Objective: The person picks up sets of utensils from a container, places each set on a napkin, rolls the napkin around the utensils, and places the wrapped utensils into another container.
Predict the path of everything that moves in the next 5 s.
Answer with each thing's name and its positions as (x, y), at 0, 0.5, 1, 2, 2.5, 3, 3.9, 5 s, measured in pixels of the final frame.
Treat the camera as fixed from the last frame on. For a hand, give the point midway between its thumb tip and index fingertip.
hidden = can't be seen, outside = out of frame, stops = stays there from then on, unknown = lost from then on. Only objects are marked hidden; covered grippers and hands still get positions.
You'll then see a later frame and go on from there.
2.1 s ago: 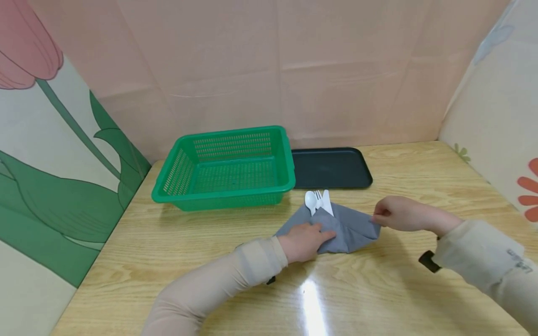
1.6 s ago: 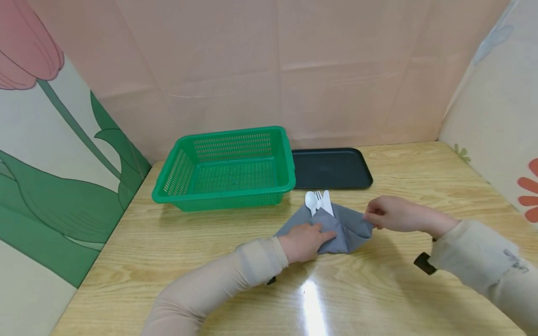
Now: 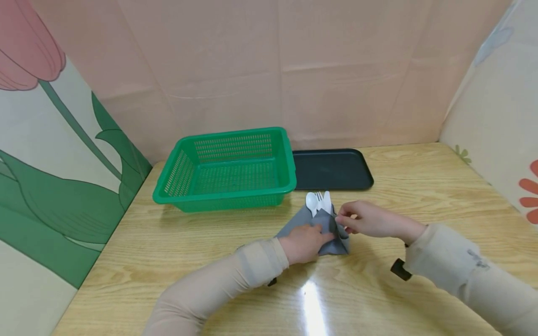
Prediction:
left hand: (338, 246) (337, 247) (335, 246) (324, 244) (325, 244) (324, 243) (326, 249) (328, 246)
right hand: (348, 224) (342, 225) (340, 226) (335, 229) (332, 232) (329, 233) (333, 243) (331, 243)

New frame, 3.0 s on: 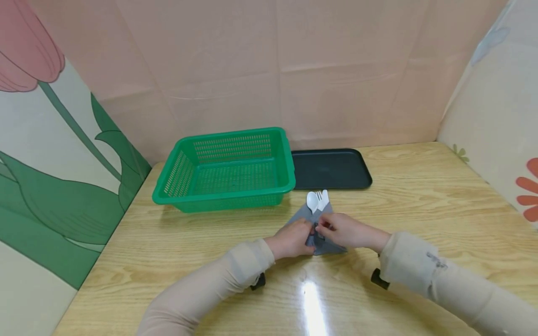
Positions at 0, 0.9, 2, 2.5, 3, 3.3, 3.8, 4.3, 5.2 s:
left hand: (324, 243) (325, 248) (328, 245) (322, 248) (323, 248) (323, 248) (324, 248) (301, 231) (278, 243)
right hand: (328, 232) (332, 242) (330, 242) (339, 237) (337, 238) (336, 238) (328, 240) stops

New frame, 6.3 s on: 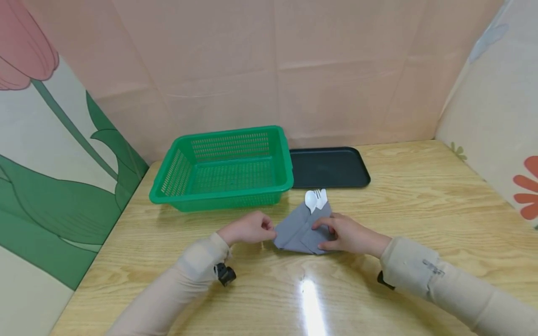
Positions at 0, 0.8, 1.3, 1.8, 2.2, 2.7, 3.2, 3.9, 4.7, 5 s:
gray cloth napkin: (306, 231) (307, 230) (309, 230) (312, 231) (314, 231) (317, 231) (317, 234) (320, 236) (323, 237) (325, 238)
left hand: (281, 237) (288, 232) (298, 229) (308, 226) (313, 226) (324, 225) (333, 225) (337, 227) (343, 229) (346, 230)
right hand: (327, 240) (328, 240) (328, 239) (328, 239) (328, 239) (327, 238) (329, 238) (330, 239) (331, 235) (336, 232)

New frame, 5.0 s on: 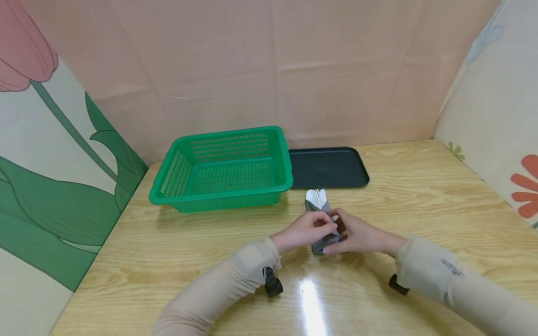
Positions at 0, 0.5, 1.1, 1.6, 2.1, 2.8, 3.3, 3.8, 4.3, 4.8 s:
gray cloth napkin: (324, 238) (323, 231) (330, 231) (330, 230) (330, 229) (332, 228) (329, 224) (325, 217) (323, 227) (324, 227)
left hand: (345, 229) (348, 231) (338, 239) (342, 236) (344, 240) (348, 238) (348, 242) (349, 241) (326, 223) (330, 230)
right hand: (335, 232) (341, 231) (349, 235) (355, 238) (358, 239) (359, 240) (351, 235) (344, 236) stops

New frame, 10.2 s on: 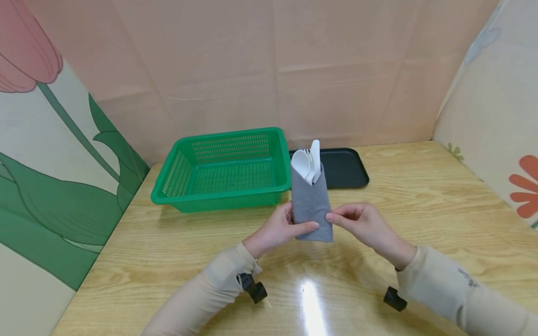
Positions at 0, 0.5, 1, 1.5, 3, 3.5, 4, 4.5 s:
gray cloth napkin: (311, 206) (310, 202) (305, 197) (304, 198) (306, 200) (303, 197) (299, 196) (292, 192)
white plastic cutlery set: (307, 163) (304, 160) (296, 155) (298, 156) (299, 158) (296, 157) (291, 155) (283, 153)
left hand: (327, 215) (326, 212) (322, 207) (322, 208) (320, 205) (317, 204) (314, 202) (307, 198)
right hand: (338, 217) (337, 222) (335, 223) (335, 226) (334, 210) (328, 189) (313, 178) (306, 185)

